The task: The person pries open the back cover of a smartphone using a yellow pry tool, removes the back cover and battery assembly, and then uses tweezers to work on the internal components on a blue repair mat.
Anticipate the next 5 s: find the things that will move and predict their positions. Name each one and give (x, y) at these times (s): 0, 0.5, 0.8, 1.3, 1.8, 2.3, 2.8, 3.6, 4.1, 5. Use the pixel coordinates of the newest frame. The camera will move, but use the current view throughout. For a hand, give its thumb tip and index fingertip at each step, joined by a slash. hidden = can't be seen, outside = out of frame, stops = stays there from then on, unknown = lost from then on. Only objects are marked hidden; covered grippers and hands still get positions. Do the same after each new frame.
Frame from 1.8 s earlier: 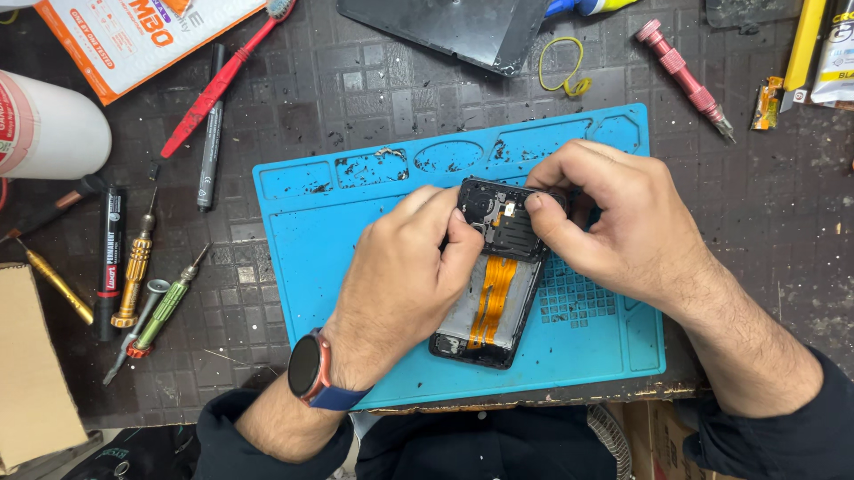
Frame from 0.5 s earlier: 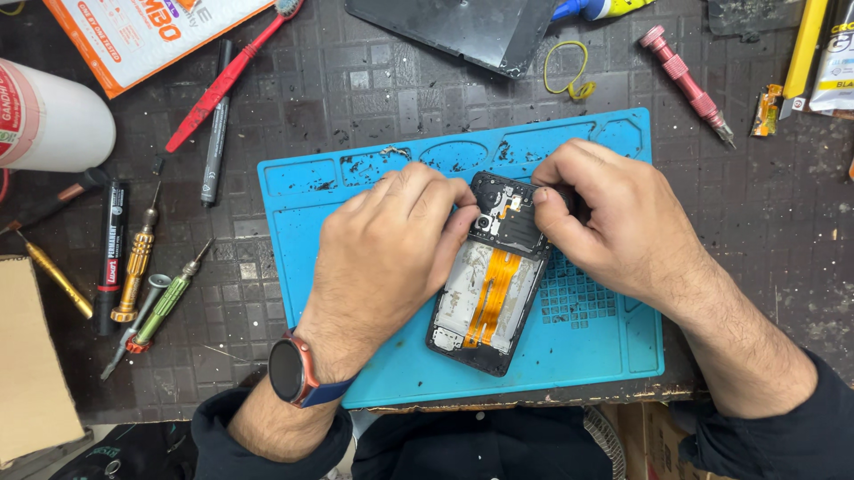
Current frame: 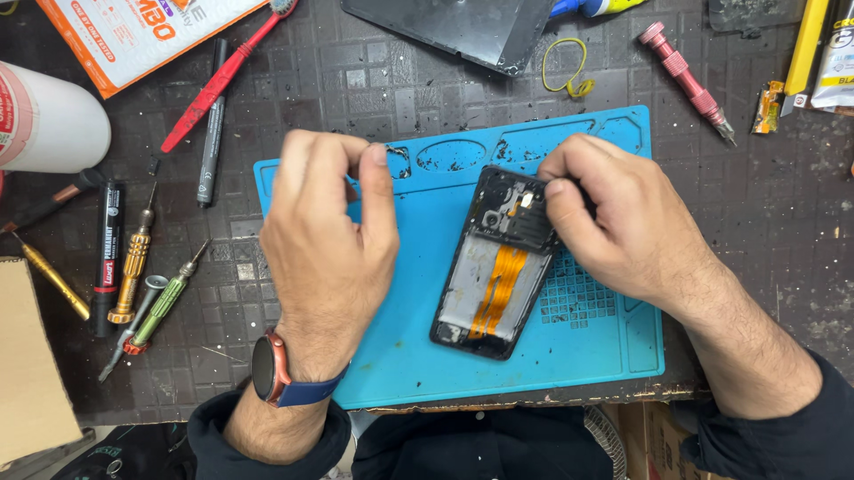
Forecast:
opened black smartphone with orange flex cables: (498, 263) (528, 215) (531, 217) (528, 215) (529, 216) (527, 217) (528, 214) (567, 151) (564, 179) (609, 145)
left hand: (381, 151)/(367, 159) (473, 227)/(444, 203) (481, 245)/(455, 242) (436, 209)/(429, 176) (454, 271)/(442, 268) (451, 272)/(442, 271) (453, 262)/(435, 265) (442, 198)/(467, 183) (441, 223)/(463, 206) (435, 184)/(418, 160)
right hand: (555, 189)/(558, 183) (609, 130)/(588, 154) (605, 131)/(584, 157) (607, 129)/(584, 158) (607, 130)/(585, 156) (606, 134)/(588, 153) (596, 137)/(589, 159) (634, 154)/(646, 108) (627, 183)/(663, 146) (661, 164)/(711, 122)

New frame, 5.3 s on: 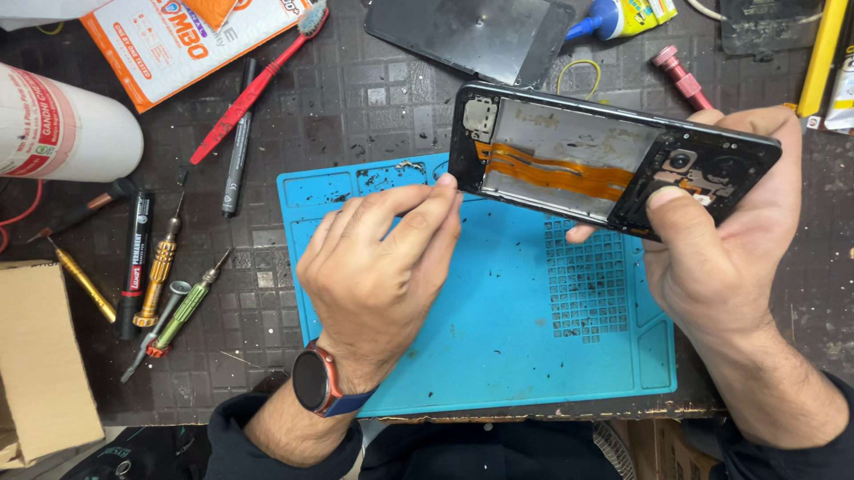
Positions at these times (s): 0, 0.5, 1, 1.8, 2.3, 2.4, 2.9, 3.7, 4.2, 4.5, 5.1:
opened black smartphone with orange flex cables: (608, 165) (591, 188) (586, 182) (498, 203) (441, 188) (444, 188) (440, 188) (419, 192) (410, 189) (419, 187) (442, 189)
left hand: (453, 199)/(449, 185) (446, 204)/(436, 203) (433, 209)/(419, 200) (486, 240)/(533, 220) (483, 246)/(497, 199) (489, 254)/(500, 203) (474, 238)/(498, 200) (487, 257)/(483, 205) (488, 250)/(478, 199) (508, 253)/(485, 195) (527, 267)/(492, 193)
right hand: (667, 190)/(705, 147) (636, 210)/(686, 175) (643, 183)/(664, 143) (552, 236)/(602, 131) (519, 288)/(520, 271) (518, 287)/(521, 276) (511, 279)/(516, 265) (512, 275)/(524, 278) (528, 267)/(528, 262) (517, 260)/(527, 253) (521, 268)/(528, 249)

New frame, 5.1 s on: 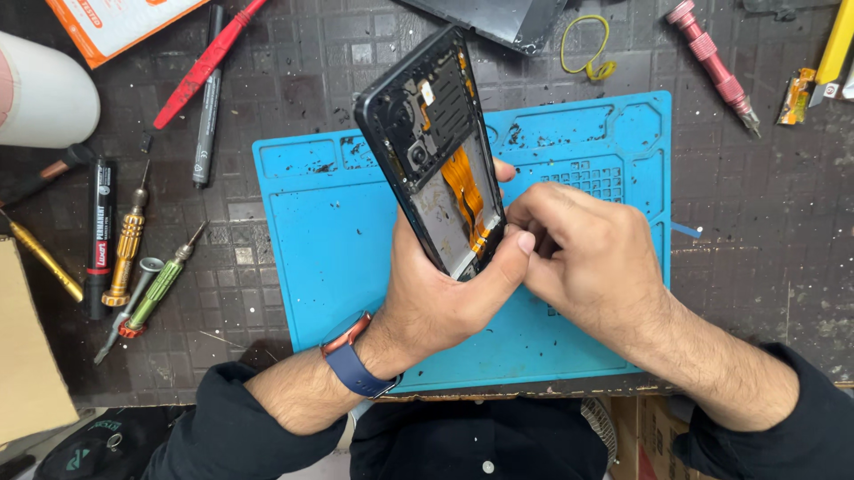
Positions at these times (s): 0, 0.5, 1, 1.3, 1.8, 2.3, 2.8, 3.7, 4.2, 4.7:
opened black smartphone with orange flex cables: (434, 157) (426, 152) (426, 164) (439, 175) (456, 174) (463, 171) (485, 193) (454, 200) (455, 219) (453, 216)
left hand: (523, 242)/(488, 163) (510, 226)/(490, 167) (469, 213)/(491, 159) (478, 238)/(507, 185) (488, 255)/(497, 193) (507, 253)/(502, 190) (494, 253)/(517, 211) (470, 228)/(460, 164) (475, 222)/(475, 194) (474, 215)/(473, 185)
right hand: (515, 242)/(524, 223) (525, 237)/(537, 227) (616, 183)/(628, 232) (580, 170)/(598, 158) (530, 238)/(532, 215) (526, 234)/(536, 222) (553, 222)/(589, 230) outside unknown

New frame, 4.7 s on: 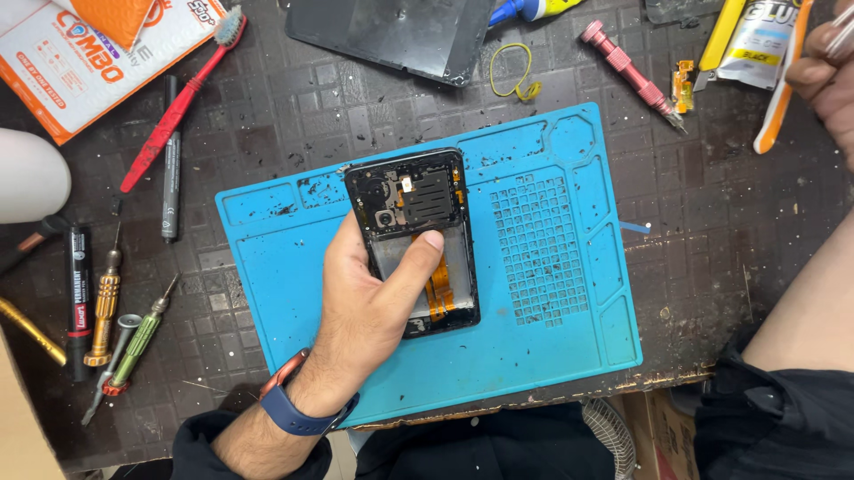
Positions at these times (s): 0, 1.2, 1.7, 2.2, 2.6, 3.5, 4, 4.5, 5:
silver metal tweezers: (841, 36) hidden hidden (526, 178) (536, 175) (516, 174) (499, 176) (489, 202) (516, 190)
left hand: (433, 238)/(431, 210) (428, 232)/(426, 204) (429, 224)/(411, 181) (430, 218)/(349, 149) (430, 219)/(349, 152) (429, 214)/(347, 152) (434, 216)/(352, 153) (435, 217)/(357, 152) (427, 208)/(343, 146)

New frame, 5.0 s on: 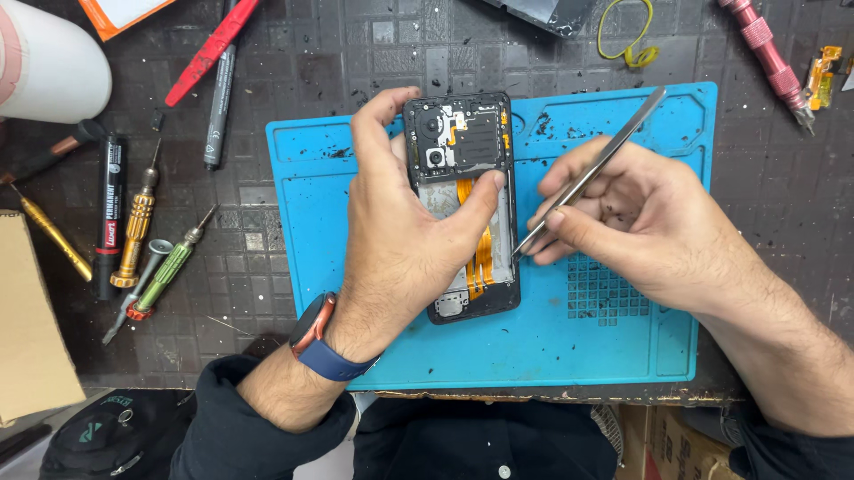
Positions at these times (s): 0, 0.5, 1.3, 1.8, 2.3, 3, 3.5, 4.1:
opened black smartphone with orange flex cables: (463, 205) (458, 198) (452, 189) (456, 194) (488, 227) (497, 234) stops
silver metal tweezers: (591, 171) (620, 159) (630, 154) (644, 163) (654, 132) (626, 147) (615, 156) (614, 163)
left hand: (494, 175)/(414, 90) (488, 164)/(403, 84) (479, 154)/(404, 86) (486, 164)/(409, 86) (512, 203)/(437, 122) (521, 213)/(511, 196) (500, 218)/(486, 209) (481, 223)/(459, 224)
right hand: (558, 217)/(549, 194) (581, 195)/(589, 171) (591, 181)/(606, 152) (640, 177)/(635, 140) (632, 153)/(649, 114) (595, 169)/(620, 134) (586, 177)/(611, 145) (608, 169)/(634, 140)

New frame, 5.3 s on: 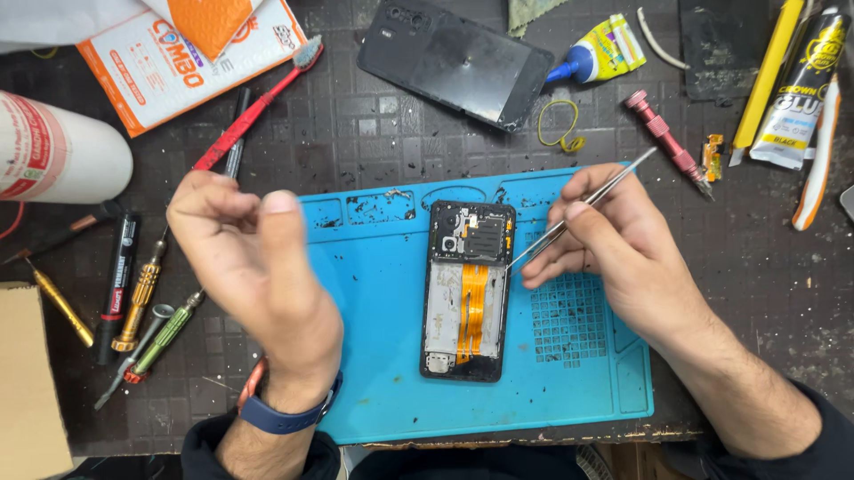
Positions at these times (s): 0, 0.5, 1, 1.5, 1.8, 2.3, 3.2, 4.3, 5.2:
opened black smartphone with orange flex cables: (467, 291) (472, 290) (474, 295) (476, 295) (476, 294) (478, 294) (478, 292) (492, 282) (512, 285)
silver metal tweezers: (582, 208) (557, 235) (570, 236) (547, 251) (552, 244) (541, 235) (547, 237) (583, 289) (604, 254)
left hand: (303, 198)/(274, 203) (493, 403)/(504, 221) (490, 395)/(504, 230) (490, 396)/(502, 230) (492, 394)/(505, 231) (491, 397)/(509, 234) (497, 387)/(508, 227) (523, 370)/(499, 216) (515, 318)/(406, 191)
right hand: (574, 211)/(567, 194) (542, 261)/(547, 228) (547, 267)/(554, 234) (526, 295)/(526, 272) (530, 287)/(529, 266) (525, 280)/(528, 270) (528, 286)/(523, 277) (544, 327)/(538, 314) (565, 287)/(559, 274)

